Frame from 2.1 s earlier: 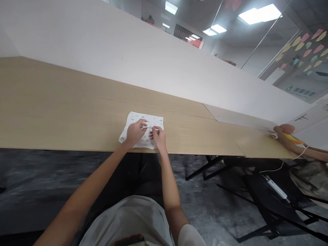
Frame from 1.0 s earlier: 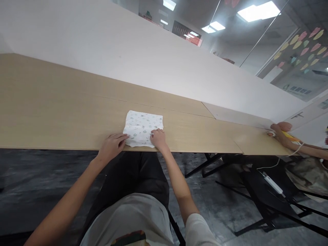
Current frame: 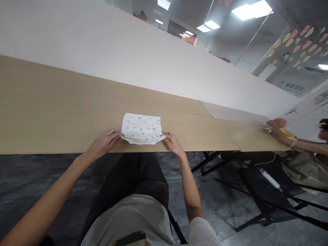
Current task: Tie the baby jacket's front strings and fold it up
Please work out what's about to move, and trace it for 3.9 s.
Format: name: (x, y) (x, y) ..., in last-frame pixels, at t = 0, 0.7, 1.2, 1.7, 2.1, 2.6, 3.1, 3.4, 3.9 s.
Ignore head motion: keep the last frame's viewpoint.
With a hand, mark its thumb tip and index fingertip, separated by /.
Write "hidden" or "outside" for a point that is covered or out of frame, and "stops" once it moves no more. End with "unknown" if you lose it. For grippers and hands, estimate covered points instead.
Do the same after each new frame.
left hand: (120, 137)/(124, 137) (123, 116)/(125, 115) (124, 117)/(124, 118) (125, 117)/(125, 117) (124, 117)/(124, 117) (125, 119)/(125, 118) (125, 118)/(125, 119) stops
right hand: (164, 138)/(159, 137) (157, 119)/(156, 120) (158, 121)/(158, 120) (162, 120)/(159, 121) (162, 120)/(160, 120) (157, 122)/(157, 119) stops

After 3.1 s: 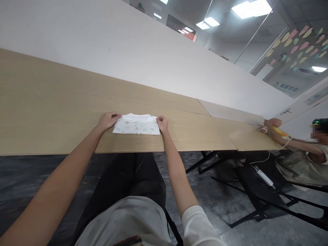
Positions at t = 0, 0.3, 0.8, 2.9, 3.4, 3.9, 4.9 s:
white patterned baby jacket: (137, 124) (137, 124) (137, 125) (139, 130) stops
left hand: (121, 116)/(121, 117) (121, 116)/(121, 117) (123, 118)/(123, 118) (95, 113)/(89, 111) (129, 114)/(130, 114) (141, 119)/(141, 119) (142, 118)/(142, 119)
right hand: (157, 119)/(156, 118) (157, 121)/(155, 119) (156, 120)/(155, 119) (180, 124)/(178, 123) (155, 116)/(153, 114) (145, 119)/(143, 119) (146, 119)/(144, 117)

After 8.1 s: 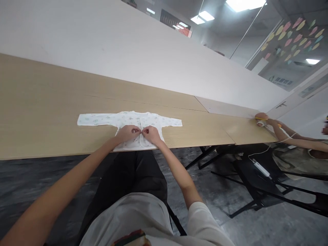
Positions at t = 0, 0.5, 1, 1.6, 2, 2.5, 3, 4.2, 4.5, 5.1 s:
left hand: (140, 132)/(140, 133) (141, 131)/(141, 133) (138, 131)/(139, 131) (139, 118)/(141, 118) (140, 119)/(141, 118) (140, 118)/(141, 117) (139, 118)/(140, 117) (139, 117)/(140, 117) (137, 117)/(138, 117) (140, 122)/(141, 124)
right hand: (144, 133)/(142, 133) (145, 132)/(141, 132) (149, 132)/(146, 129) (140, 117)/(140, 120) (141, 117)/(141, 120) (144, 117)/(141, 116) (144, 117)/(141, 114) (144, 118)/(141, 115) (145, 119)/(142, 118) (140, 121)/(139, 120)

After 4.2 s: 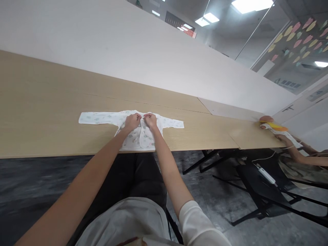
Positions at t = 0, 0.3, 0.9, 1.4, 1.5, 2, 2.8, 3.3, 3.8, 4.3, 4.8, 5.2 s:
left hand: (140, 117)/(141, 118) (138, 118)/(139, 117) (141, 123)/(142, 124) (144, 124)/(143, 125) (143, 124)/(142, 125) (142, 123)/(142, 124) (142, 124)/(141, 125) (141, 125)/(140, 126) (140, 122)/(141, 122) (141, 124)/(142, 126) (141, 126)/(141, 127) (140, 134)/(138, 137)

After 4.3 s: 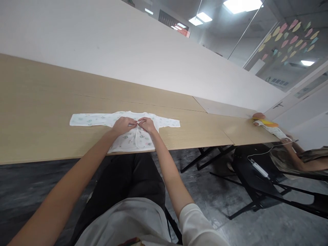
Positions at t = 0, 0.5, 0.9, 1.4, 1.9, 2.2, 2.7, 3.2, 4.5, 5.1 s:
left hand: (136, 125)/(137, 126) (136, 126)/(137, 128) (135, 135)/(134, 137) (137, 133)/(140, 133) (138, 134)/(139, 134) (138, 134)/(139, 134) (138, 133)/(138, 131) (137, 132)/(138, 130) (135, 134)/(141, 131) (123, 122)/(124, 117)
right hand: (139, 125)/(138, 122) (139, 125)/(138, 122) (136, 131)/(141, 134) (141, 134)/(143, 136) unknown

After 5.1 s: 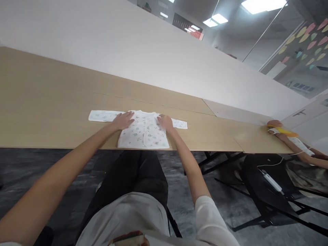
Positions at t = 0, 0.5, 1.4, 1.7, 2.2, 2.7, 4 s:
left hand: (134, 120)/(135, 115) (124, 116)/(123, 114) (114, 129)/(120, 125) (125, 138)/(131, 132) (97, 136)/(101, 128) (85, 137)/(83, 127) (86, 135)/(84, 127)
right hand: (157, 120)/(157, 120) (164, 119)/(167, 120) (165, 134)/(165, 132) (160, 139)/(160, 135) (178, 137)/(175, 135) (186, 136)/(184, 135) (186, 136)/(185, 134)

